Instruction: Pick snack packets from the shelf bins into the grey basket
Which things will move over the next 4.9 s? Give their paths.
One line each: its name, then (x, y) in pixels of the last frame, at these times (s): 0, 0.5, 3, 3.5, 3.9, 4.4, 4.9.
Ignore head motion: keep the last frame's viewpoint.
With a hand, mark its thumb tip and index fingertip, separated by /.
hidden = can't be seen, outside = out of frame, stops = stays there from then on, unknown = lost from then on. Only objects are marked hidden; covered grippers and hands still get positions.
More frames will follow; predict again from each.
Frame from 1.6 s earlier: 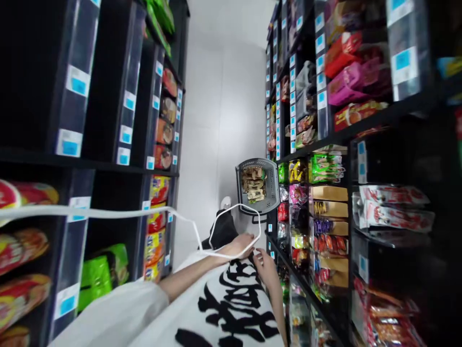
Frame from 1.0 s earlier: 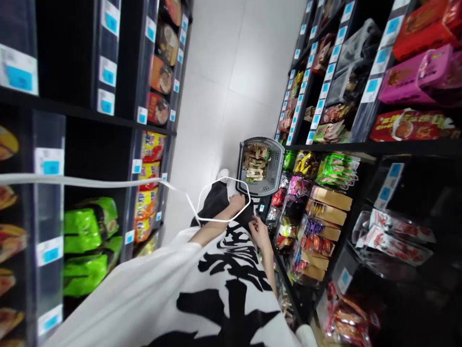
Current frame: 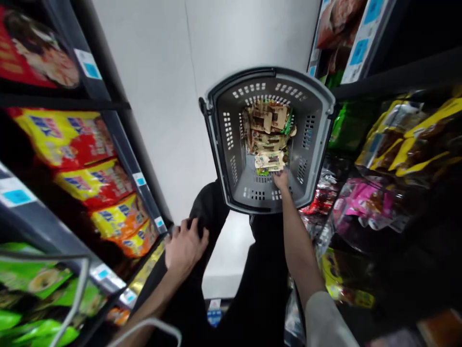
right hand: (274, 175)/(280, 170) (257, 171)/(260, 168) unknown

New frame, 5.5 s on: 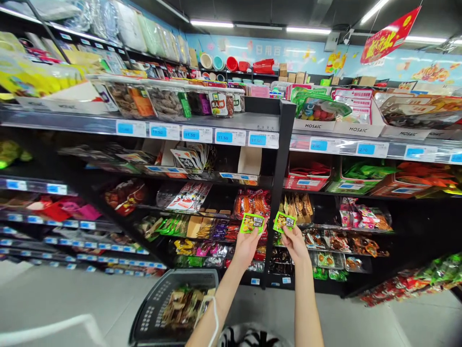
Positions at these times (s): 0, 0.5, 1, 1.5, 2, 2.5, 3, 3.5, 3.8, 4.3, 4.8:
small green snack packet: (253, 225) (250, 228) (250, 228) (265, 232) (271, 234) (272, 234) (270, 236) (265, 244) (258, 239) (257, 241) (280, 285)
small green snack packet: (284, 223) (284, 237) (275, 246) (271, 255) (281, 257) (282, 253) (280, 255) (276, 255) (276, 251) (276, 253) (291, 300)
left hand: (259, 227)/(250, 210) (239, 223)/(249, 215) (238, 224)/(249, 215) (263, 234)/(269, 227) (259, 238)/(254, 232) (263, 239)/(258, 237) (265, 244)/(263, 236) (257, 242)/(260, 231) (255, 239)/(254, 228) (255, 240)/(256, 229) (272, 278)/(273, 263)
right hand: (283, 228)/(285, 229) (279, 230)/(281, 230) (268, 244)/(269, 240) (265, 233)/(261, 240) (278, 238)/(274, 246) (281, 234)/(279, 243) (278, 234)/(278, 245) (269, 241)/(264, 230) (268, 242)/(266, 232) (269, 241)/(268, 243) (286, 288)/(288, 289)

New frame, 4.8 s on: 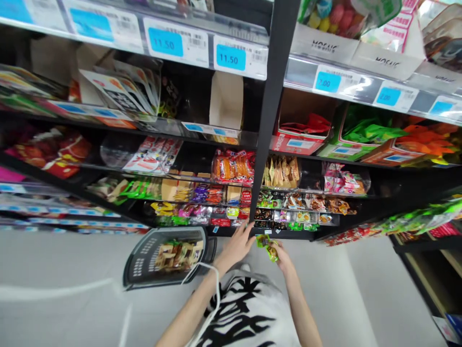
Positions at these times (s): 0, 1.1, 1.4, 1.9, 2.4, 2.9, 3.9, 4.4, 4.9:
small green snack packet: (263, 241) hidden hidden hidden (241, 197) (244, 198) (248, 197) stops
left hand: (256, 238)/(257, 224) (255, 254)/(255, 244) (252, 217)/(250, 215) (246, 209)/(240, 200) (226, 200)/(228, 192) (227, 202)/(226, 196) (233, 203)/(233, 197) (235, 203)/(235, 197) (238, 205)/(237, 199)

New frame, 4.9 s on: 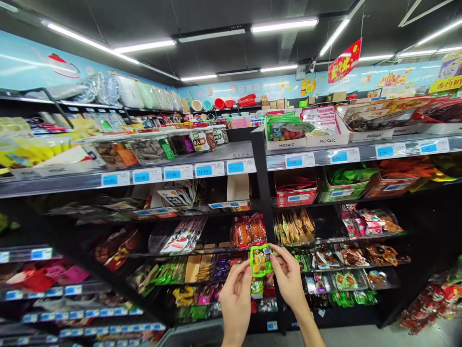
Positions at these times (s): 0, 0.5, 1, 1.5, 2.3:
small green snack packet: (262, 259) (260, 259) (262, 260) (256, 266) (257, 272)
left hand: (251, 269)/(251, 263) (248, 269)/(249, 263) (255, 274)/(251, 262) (257, 281)/(266, 265) (249, 270)/(247, 277)
right hand: (272, 257)/(267, 246) (270, 256)/(265, 243) (272, 257)/(267, 246) (268, 267)/(261, 255) (263, 264)/(265, 262)

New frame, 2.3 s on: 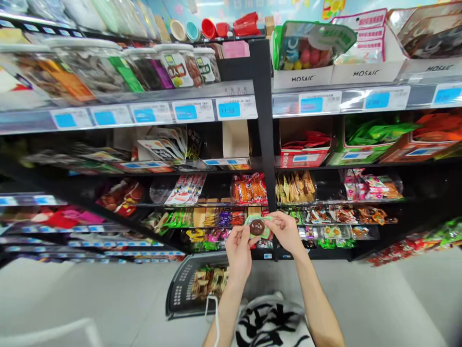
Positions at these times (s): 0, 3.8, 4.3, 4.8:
left hand: (249, 226)/(247, 230) (188, 261)/(186, 259) (208, 293)/(203, 308) (203, 303)/(195, 318)

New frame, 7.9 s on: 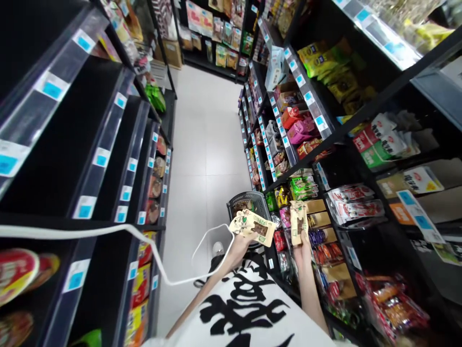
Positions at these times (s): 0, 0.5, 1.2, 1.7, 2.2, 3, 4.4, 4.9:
bunch of beige snack packets: (253, 227) (272, 240) (309, 330) outside outside hidden outside outside
beige snack packet: (298, 223) (332, 257) outside outside outside outside outside outside
left hand: (258, 233)/(257, 227) (273, 244)/(269, 237) (313, 345)/(302, 323) outside outside unknown
right hand: (302, 231)/(300, 229) (329, 261)/(328, 258) outside outside outside outside outside outside

